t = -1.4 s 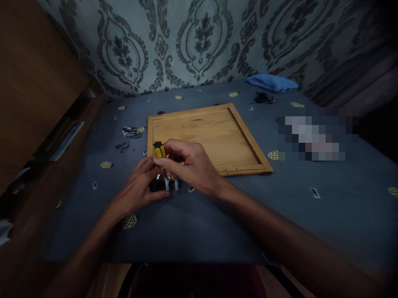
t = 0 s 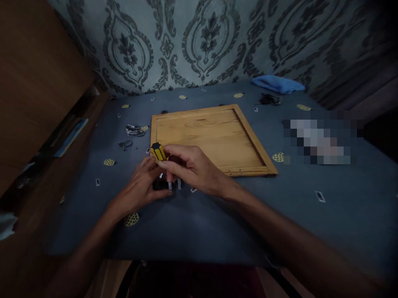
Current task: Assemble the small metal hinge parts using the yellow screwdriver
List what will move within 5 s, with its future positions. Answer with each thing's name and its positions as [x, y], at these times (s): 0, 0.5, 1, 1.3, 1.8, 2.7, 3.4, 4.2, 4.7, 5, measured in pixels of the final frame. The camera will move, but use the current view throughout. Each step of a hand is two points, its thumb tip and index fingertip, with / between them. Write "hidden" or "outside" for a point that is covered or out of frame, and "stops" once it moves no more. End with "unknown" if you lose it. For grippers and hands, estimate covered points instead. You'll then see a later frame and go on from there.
yellow and black screwdriver: [160, 157] [161, 160] [163, 153] [167, 150] [165, 153] [157, 155] [160, 152] [160, 155] [164, 154] [170, 148]
right hand: [158, 164]/[165, 170] [153, 166]/[167, 166] [156, 160]/[170, 165] [160, 155]/[173, 161] [158, 157]/[171, 163] [153, 161]/[157, 166] [155, 161]/[165, 161] [153, 164]/[167, 162] [154, 160]/[168, 164] [159, 154]/[172, 159]

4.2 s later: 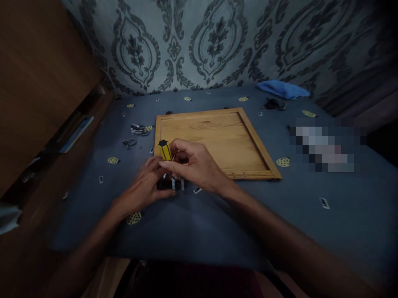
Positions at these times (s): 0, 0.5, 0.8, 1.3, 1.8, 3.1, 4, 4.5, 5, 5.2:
yellow and black screwdriver: [167, 155] [171, 154] [176, 148] [174, 151] [170, 155] [173, 153] [169, 156] [170, 157] [173, 155] [173, 154]
right hand: [160, 163]/[173, 161] [161, 159]/[174, 163] [166, 154]/[178, 159] [165, 157]/[176, 161] [164, 165]/[172, 165] [165, 159]/[177, 162] [161, 164]/[178, 164] [161, 166]/[173, 164] [159, 161]/[173, 164] [160, 162]/[171, 158]

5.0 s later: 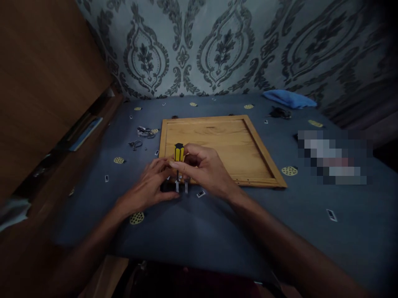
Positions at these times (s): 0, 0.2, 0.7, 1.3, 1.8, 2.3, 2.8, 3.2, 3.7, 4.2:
yellow and black screwdriver: [179, 158] [180, 157] [178, 160] [179, 155] [183, 152] [182, 155] [182, 155] [188, 150] [184, 153] [174, 156]
right hand: [166, 163]/[179, 166] [167, 164]/[177, 161] [164, 166]/[184, 164] [167, 157]/[178, 163] [172, 153]/[183, 159] [168, 158]/[182, 158] [170, 159]/[187, 163] [174, 150]/[186, 157] [175, 154]/[185, 161] [167, 160]/[181, 167]

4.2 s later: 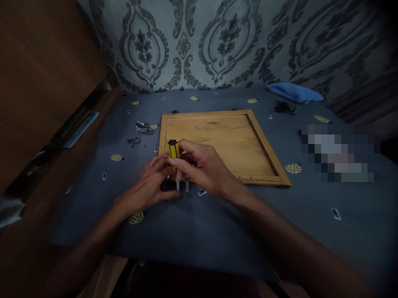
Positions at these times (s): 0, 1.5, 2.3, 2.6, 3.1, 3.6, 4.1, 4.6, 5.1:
yellow and black screwdriver: [175, 154] [190, 151] [180, 157] [175, 157] [170, 155] [169, 153] [167, 154] [160, 155] [191, 152]
right hand: [167, 159]/[182, 166] [179, 155]/[186, 159] [170, 164]/[181, 166] [164, 163]/[179, 169] [163, 160]/[180, 167] [162, 158]/[178, 166] [160, 158]/[178, 165] [152, 163]/[169, 165] [179, 154]/[189, 164]

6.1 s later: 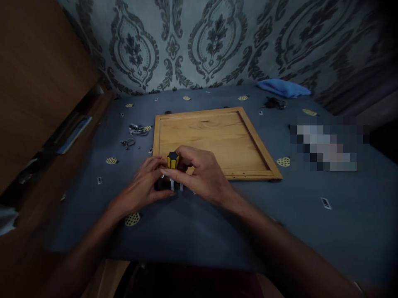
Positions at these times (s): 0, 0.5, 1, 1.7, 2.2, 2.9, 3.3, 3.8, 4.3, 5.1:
yellow and black screwdriver: [173, 164] [173, 159] [175, 155] [163, 154] [179, 151] [176, 155] [172, 161] [173, 158] [171, 158] [175, 156]
right hand: [160, 166]/[184, 170] [164, 164]/[183, 170] [168, 160]/[179, 165] [155, 158]/[172, 163] [169, 153]/[188, 163] [168, 157]/[186, 165] [162, 164]/[180, 170] [164, 162]/[175, 167] [165, 161]/[175, 169] [166, 157]/[182, 165]

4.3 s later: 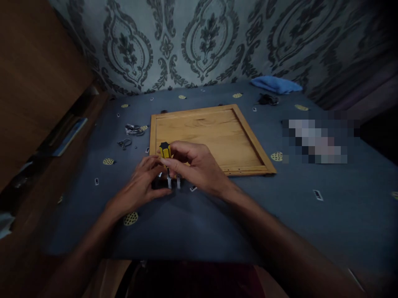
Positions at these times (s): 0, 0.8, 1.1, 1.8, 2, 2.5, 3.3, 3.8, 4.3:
right hand: [160, 159]/[171, 167] [161, 155]/[177, 162] [162, 156]/[180, 164] [160, 159]/[177, 167] [158, 159]/[177, 166] [160, 156]/[180, 166] [161, 157]/[179, 166] [161, 158]/[166, 158] [159, 158]/[175, 165]

